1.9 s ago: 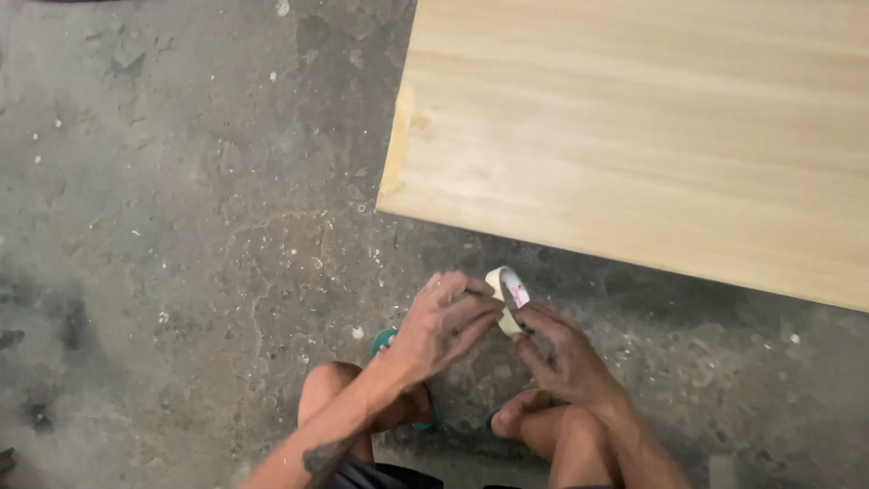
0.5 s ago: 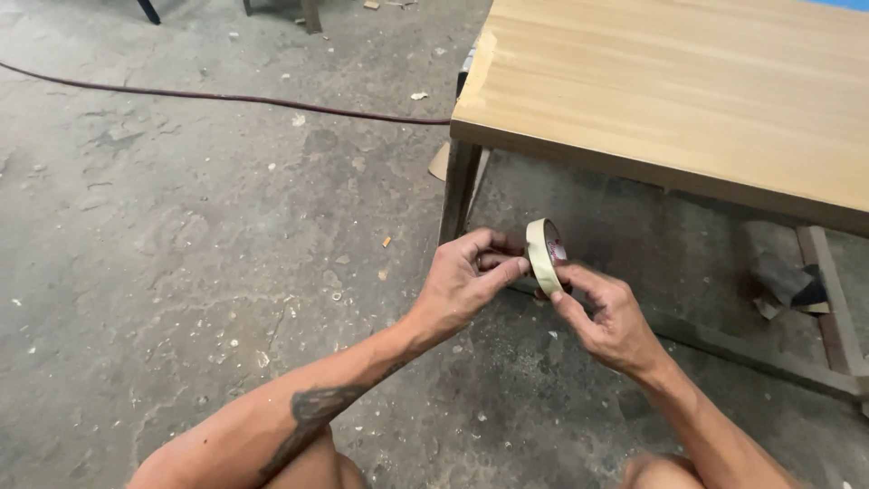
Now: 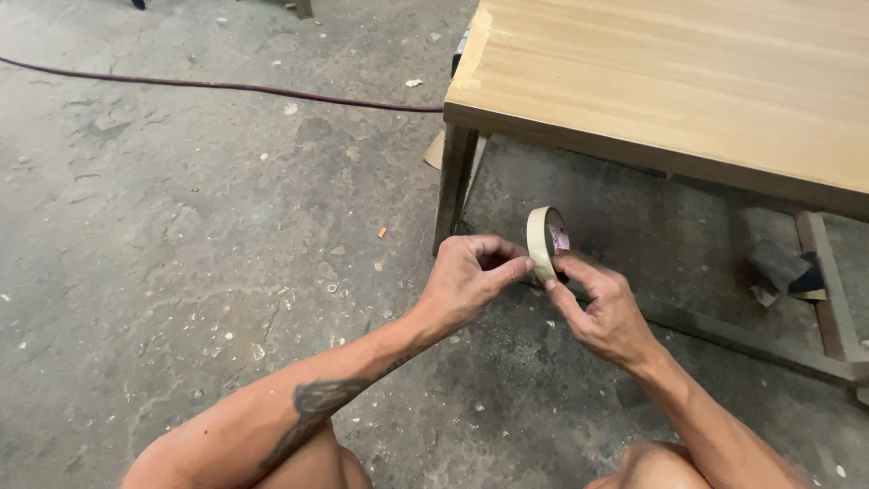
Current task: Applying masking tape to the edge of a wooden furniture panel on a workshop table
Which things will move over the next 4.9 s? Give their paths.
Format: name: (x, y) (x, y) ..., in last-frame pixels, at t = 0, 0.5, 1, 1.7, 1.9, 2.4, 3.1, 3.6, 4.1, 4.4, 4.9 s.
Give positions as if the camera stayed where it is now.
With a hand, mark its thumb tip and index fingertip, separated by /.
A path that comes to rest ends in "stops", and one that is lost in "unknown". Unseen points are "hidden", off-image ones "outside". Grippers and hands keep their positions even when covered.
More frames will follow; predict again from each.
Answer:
roll of cream masking tape: (547, 244) (546, 248) (547, 249) (550, 252) (538, 258) (518, 273) (486, 205) (462, 207) (457, 205) stops
left hand: (538, 264)/(536, 259) (528, 260)/(527, 250) (526, 261)/(519, 255) (534, 271)/(536, 258) (526, 259)/(530, 257) (478, 229)/(469, 233) (362, 61)/(387, 90) (402, 152)/(418, 119) (387, 151)/(408, 150) (384, 146)/(407, 147) (387, 143)/(407, 143)
right hand: (540, 280)/(535, 275) (541, 281)/(539, 272) (541, 283)/(535, 274) (542, 278)/(541, 278) (541, 276)/(532, 265) (512, 248)/(509, 229) (422, 139)/(449, 155) (420, 140)/(436, 146) (418, 140)/(430, 144) stops

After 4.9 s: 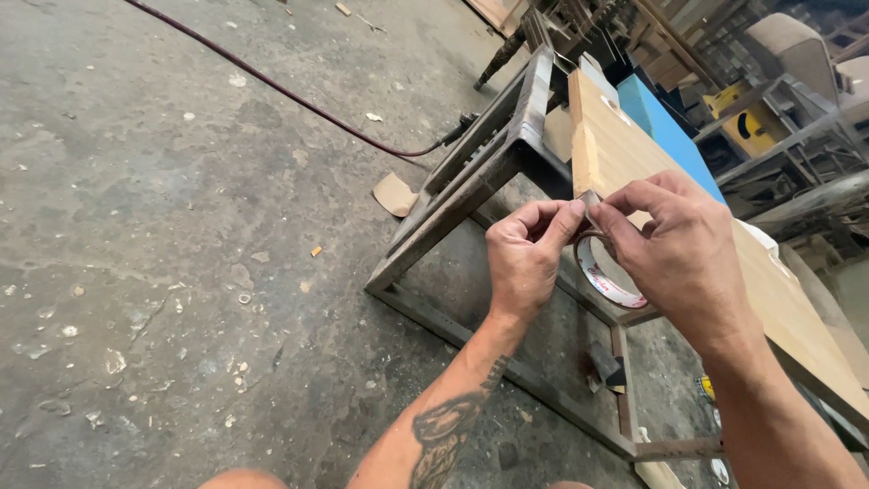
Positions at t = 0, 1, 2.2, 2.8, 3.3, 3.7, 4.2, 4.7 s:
left hand: (579, 205)/(582, 210) (577, 197)/(580, 220) (587, 188)/(574, 205) (583, 207)/(578, 193) (580, 207)/(578, 194) stops

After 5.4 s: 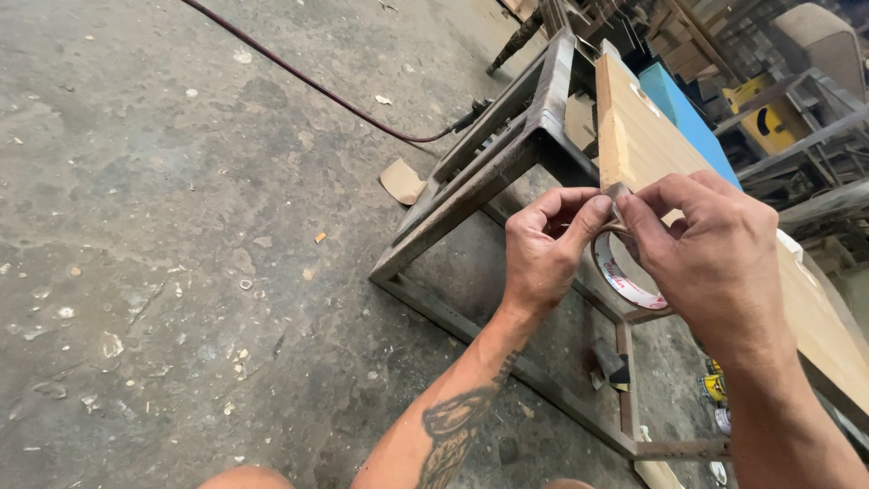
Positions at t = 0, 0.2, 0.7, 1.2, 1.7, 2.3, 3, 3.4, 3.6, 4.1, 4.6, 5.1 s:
roll of cream masking tape: (631, 270) (631, 270) (630, 269) (633, 270) (631, 265) (626, 263) (651, 261) (682, 274) (688, 280) (703, 312) (694, 310) (691, 306)
left hand: (604, 202)/(606, 197) (606, 202)/(606, 196) (605, 196)/(605, 200) (605, 196)/(605, 200) (599, 183)/(599, 193) (613, 180)/(593, 160) (615, 179)/(593, 158) (618, 183)/(614, 139) (619, 181)/(624, 148) (619, 182)/(621, 153) (615, 183)/(618, 151) (609, 177)/(612, 144)
right hand: (622, 198)/(630, 216) (621, 198)/(632, 215) (624, 195)/(633, 215) (626, 193)/(636, 216) (621, 188)/(635, 216) (617, 187)/(631, 216) (668, 270)/(661, 240) (683, 280)/(693, 257) (687, 270)/(680, 245) (667, 240)/(676, 280) (666, 238)/(678, 274) (661, 230)/(676, 276)

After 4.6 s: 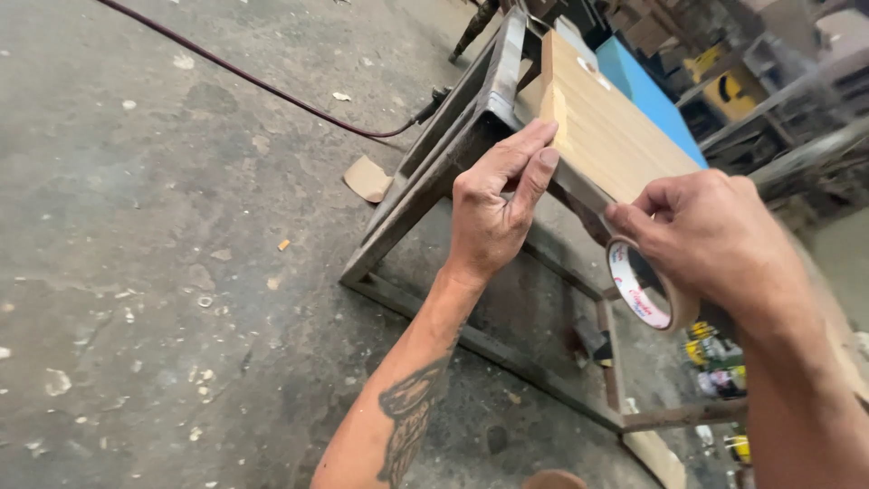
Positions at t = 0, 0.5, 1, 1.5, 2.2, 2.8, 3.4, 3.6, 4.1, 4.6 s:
roll of cream masking tape: (648, 284) (643, 280) (645, 283) (645, 281) (642, 282) (627, 280) (670, 282) (669, 291) (725, 347) (729, 337)
left hand: (551, 161)/(554, 128) (545, 155)/(547, 121) (571, 171)/(576, 151) (564, 168)/(567, 158) (593, 197)/(578, 159) (602, 193)/(581, 166) (614, 193)/(611, 164) (617, 192)/(615, 166) (626, 195)/(626, 167) (632, 195)/(629, 171)
right hand: (613, 213)/(630, 248) (607, 205)/(626, 251) (611, 206)/(628, 252) (609, 203)/(633, 249) (606, 200)/(633, 248) (616, 218)/(624, 237) (662, 280)/(641, 253) (662, 335)/(652, 319) (716, 377)/(714, 373) (720, 295)/(719, 304)

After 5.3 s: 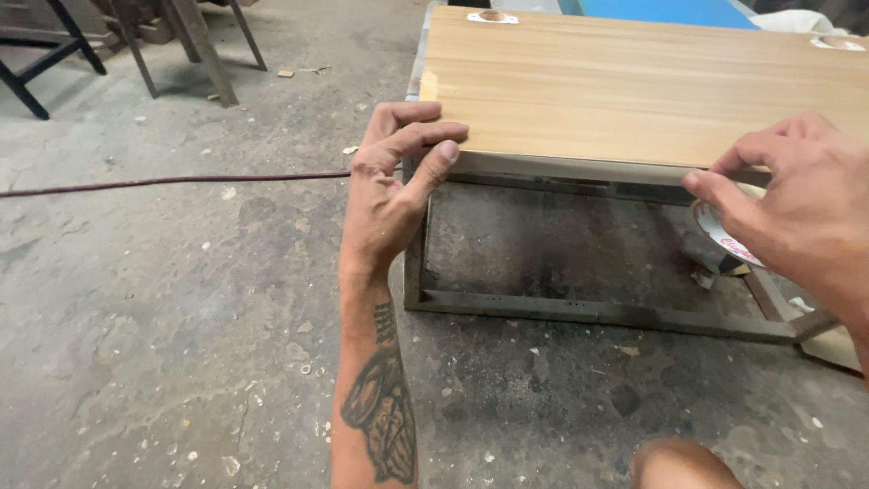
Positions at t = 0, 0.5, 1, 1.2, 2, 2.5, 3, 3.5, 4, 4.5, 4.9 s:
roll of cream masking tape: (733, 231) (731, 229) (741, 230) (736, 230) (741, 230) (756, 228) (760, 231) (762, 231) (757, 230) (758, 233) (738, 229)
left hand: (456, 146)/(465, 133) (458, 142)/(467, 131) (502, 154)/(481, 138) (536, 162)/(525, 137) (542, 155)/(535, 140) (569, 150)/(541, 153) (611, 157)/(584, 157) (609, 157)/(588, 156) (613, 163)/(582, 160) (683, 164)/(633, 169) (707, 166)/(654, 164)
right hand: (687, 174)/(713, 182) (692, 176)/(715, 187) (691, 169)/(717, 179) (693, 176)/(718, 187) (693, 169)/(720, 185) (706, 171)/(719, 188) (707, 170)/(723, 190) (708, 169)/(728, 197) (706, 169)/(724, 195) (704, 172)/(732, 198) (703, 166)/(728, 184)

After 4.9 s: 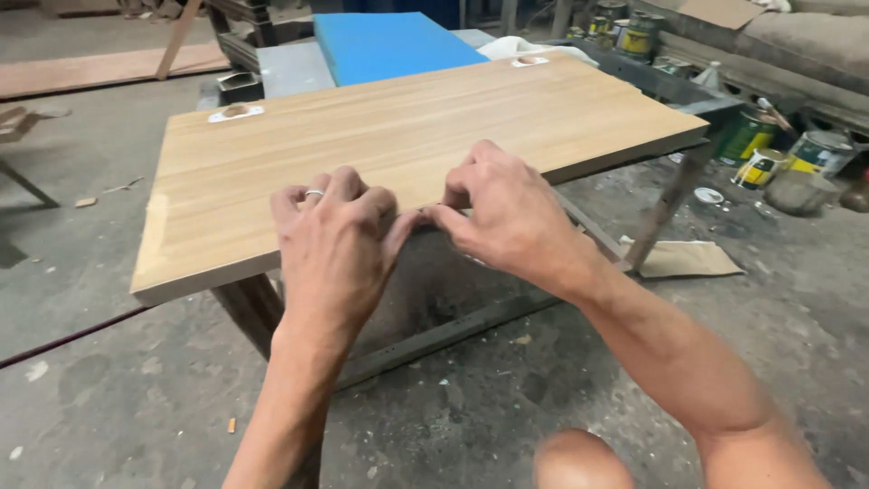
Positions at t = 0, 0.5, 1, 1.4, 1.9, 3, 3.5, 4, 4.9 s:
roll of cream masking tape: (475, 251) (509, 234) (625, 204) (661, 179) (656, 184) hidden hidden (621, 206) (635, 202)
left hand: (423, 214)/(386, 224) (421, 215)/(391, 222) (419, 214)/(389, 221) (419, 212)/(392, 222) (429, 214)/(402, 216) (448, 221)/(411, 203) (447, 222)/(412, 200) (448, 208)/(416, 212) (459, 205)/(419, 211)
right hand: (425, 211)/(454, 217) (505, 239)/(483, 214) (646, 232)/(640, 228) (622, 168)/(690, 193) (618, 153)/(650, 162) unknown

